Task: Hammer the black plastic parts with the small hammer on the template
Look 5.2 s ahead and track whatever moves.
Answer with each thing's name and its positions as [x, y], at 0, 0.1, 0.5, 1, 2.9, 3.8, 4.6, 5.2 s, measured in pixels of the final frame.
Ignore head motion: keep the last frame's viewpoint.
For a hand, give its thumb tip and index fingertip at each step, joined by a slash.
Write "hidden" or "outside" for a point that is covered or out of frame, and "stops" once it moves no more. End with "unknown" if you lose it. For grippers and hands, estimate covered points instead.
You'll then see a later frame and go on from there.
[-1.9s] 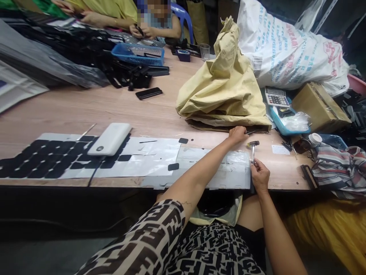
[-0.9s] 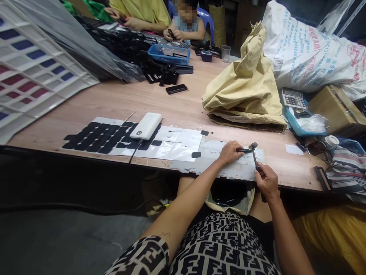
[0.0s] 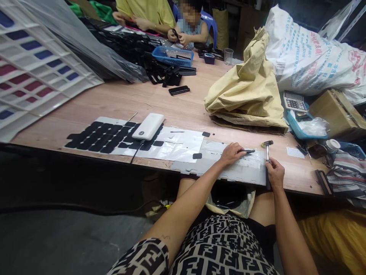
small hammer: [268, 155] [269, 154] [268, 155] [269, 154] [268, 154] [268, 155] [258, 164] [254, 169]
black plastic part: [248, 151] [248, 151] [243, 177] hidden hidden hidden hidden hidden
left hand: [245, 152]/[244, 152] [245, 151]/[244, 153] [239, 174]/[238, 175] [242, 175]/[243, 167] [254, 128]/[247, 130] [246, 160]/[247, 151] [242, 159]/[243, 156] [243, 159]/[243, 155]
right hand: [267, 161]/[267, 157] [267, 161]/[267, 157] [268, 161]/[267, 157] [267, 162]/[267, 157] [267, 162]/[267, 158] [267, 161]/[267, 156] [260, 174]/[258, 166] [256, 179]/[254, 171]

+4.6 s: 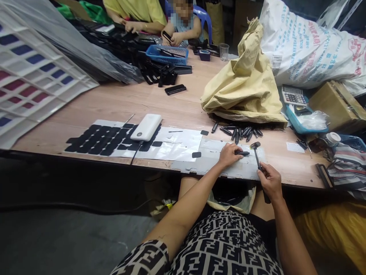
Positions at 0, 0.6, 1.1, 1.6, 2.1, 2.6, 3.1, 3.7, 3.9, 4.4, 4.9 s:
small hammer: [258, 160] [254, 166] [255, 160] [265, 156] [265, 155] [265, 156] [263, 158] [254, 161] [249, 161] [268, 151] [268, 150]
black plastic part: [242, 154] [242, 153] [242, 153] [242, 166] hidden hidden hidden hidden hidden hidden hidden
black plastic part: [215, 128] [215, 128] [215, 128] [215, 128] [215, 128] [230, 140] [245, 151] [244, 149] [241, 149] [245, 146] [244, 151]
left hand: [242, 156]/[242, 153] [242, 156]/[243, 152] [243, 155]/[243, 152] [242, 169]/[243, 166] [225, 136]/[225, 134] [231, 142]/[231, 140] [244, 152]/[243, 149] [245, 152]/[244, 149] [245, 152]/[244, 149] [241, 142]/[240, 153] [241, 145]/[238, 157]
right hand: [259, 170]/[258, 162] [255, 175]/[253, 167] [256, 170]/[255, 162] [264, 164]/[265, 158] [264, 164]/[266, 158] [264, 165]/[265, 158] [263, 166]/[263, 159] [255, 170]/[253, 162] [251, 170]/[249, 163] [267, 156]/[267, 152] [266, 157]/[266, 152]

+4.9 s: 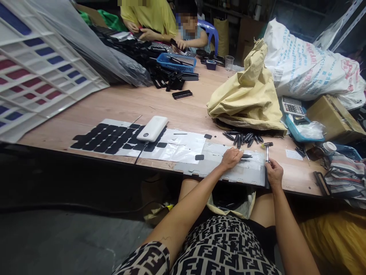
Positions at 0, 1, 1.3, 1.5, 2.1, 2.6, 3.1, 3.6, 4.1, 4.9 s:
small hammer: [268, 157] [268, 156] [268, 157] [267, 157] [257, 166] [252, 165] [269, 159] stops
black plastic part: [228, 137] [229, 140] [241, 151] [245, 156] [244, 155] [243, 155] [245, 157] [243, 187] hidden hidden
black plastic part: hidden hidden hidden hidden hidden hidden [236, 140] [236, 140] [238, 142] [247, 157]
left hand: [243, 151]/[239, 162] [227, 142]/[228, 140] [241, 153]/[241, 151] [246, 159]/[245, 155] [245, 158]/[245, 155] [245, 157]/[245, 156] [245, 158]/[245, 156] [241, 191]/[242, 186] [242, 147]/[238, 146] [244, 158]/[244, 156]
right hand: [266, 163]/[266, 159] [266, 163]/[266, 159] [266, 163]/[266, 159] [266, 163]/[265, 159] [259, 176]/[257, 169] [254, 176]/[252, 168] [268, 164]/[268, 160] stops

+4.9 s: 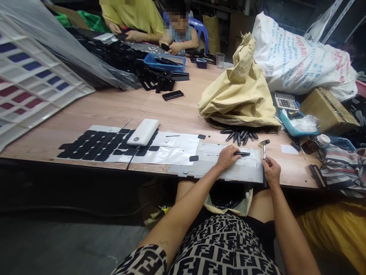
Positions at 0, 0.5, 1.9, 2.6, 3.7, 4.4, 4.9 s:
small hammer: [265, 154] [252, 162] [264, 155] [264, 154] [252, 162] [246, 162] [263, 154]
black plastic part: [242, 154] [242, 153] [241, 172] hidden hidden hidden hidden
black plastic part: [230, 137] [230, 137] [230, 137] [230, 136] [240, 153] [238, 152] [240, 154]
left hand: [239, 155]/[239, 153] [239, 155]/[240, 152] [238, 172]/[238, 169] [231, 137]/[230, 136] [239, 155]/[240, 152] stops
right hand: [263, 160]/[263, 156] [254, 172]/[252, 165] [263, 160]/[263, 156] [263, 161]/[263, 157] [254, 171]/[252, 164] [248, 171]/[246, 164] [262, 161]/[262, 157]

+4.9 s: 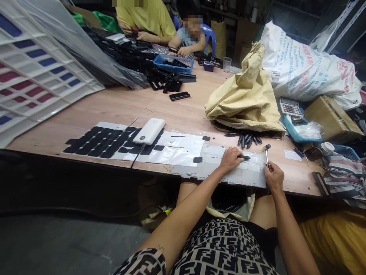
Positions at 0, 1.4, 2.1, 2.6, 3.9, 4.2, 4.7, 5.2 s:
small hammer: [267, 159] [269, 158] [259, 165] [251, 166] [266, 157] [266, 156] [265, 157] [253, 165]
black plastic part: [240, 141] [243, 151] [244, 156] [242, 155] hidden hidden hidden hidden
black plastic part: [243, 144] [243, 144] [243, 144] [243, 144] [241, 146] [242, 150] [244, 155] [243, 154]
left hand: [243, 158]/[243, 156] [239, 152]/[241, 150] [243, 157]/[244, 154] [242, 156]/[244, 155] [238, 147]/[245, 141] [241, 153]/[243, 151] [243, 156]/[243, 154] [243, 156]/[244, 155]
right hand: [266, 166]/[266, 161] [268, 164]/[267, 161] [260, 173]/[259, 167] [253, 175]/[252, 168] [265, 162]/[265, 159] [265, 162]/[265, 159] [265, 164]/[264, 160] [256, 173]/[254, 167]

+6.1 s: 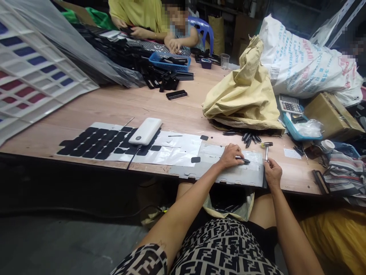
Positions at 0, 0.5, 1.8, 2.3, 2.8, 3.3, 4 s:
small hammer: [266, 156] [267, 156] [263, 159] [253, 164] [256, 159] [268, 155] [269, 154]
black plastic part: [229, 133] [229, 133] [243, 155] [242, 155] [242, 154] [242, 161] hidden
left hand: [243, 162]/[244, 160] [238, 160]/[239, 152] [242, 157]/[243, 154] [242, 156]/[243, 154] [242, 156]/[243, 154] [243, 164]/[242, 161] [242, 165]/[241, 164]
right hand: [265, 161]/[265, 159] [265, 161]/[265, 159] [262, 167]/[261, 161] [254, 173]/[253, 167] [257, 168]/[257, 162] [266, 161]/[267, 157] [267, 160]/[267, 157]

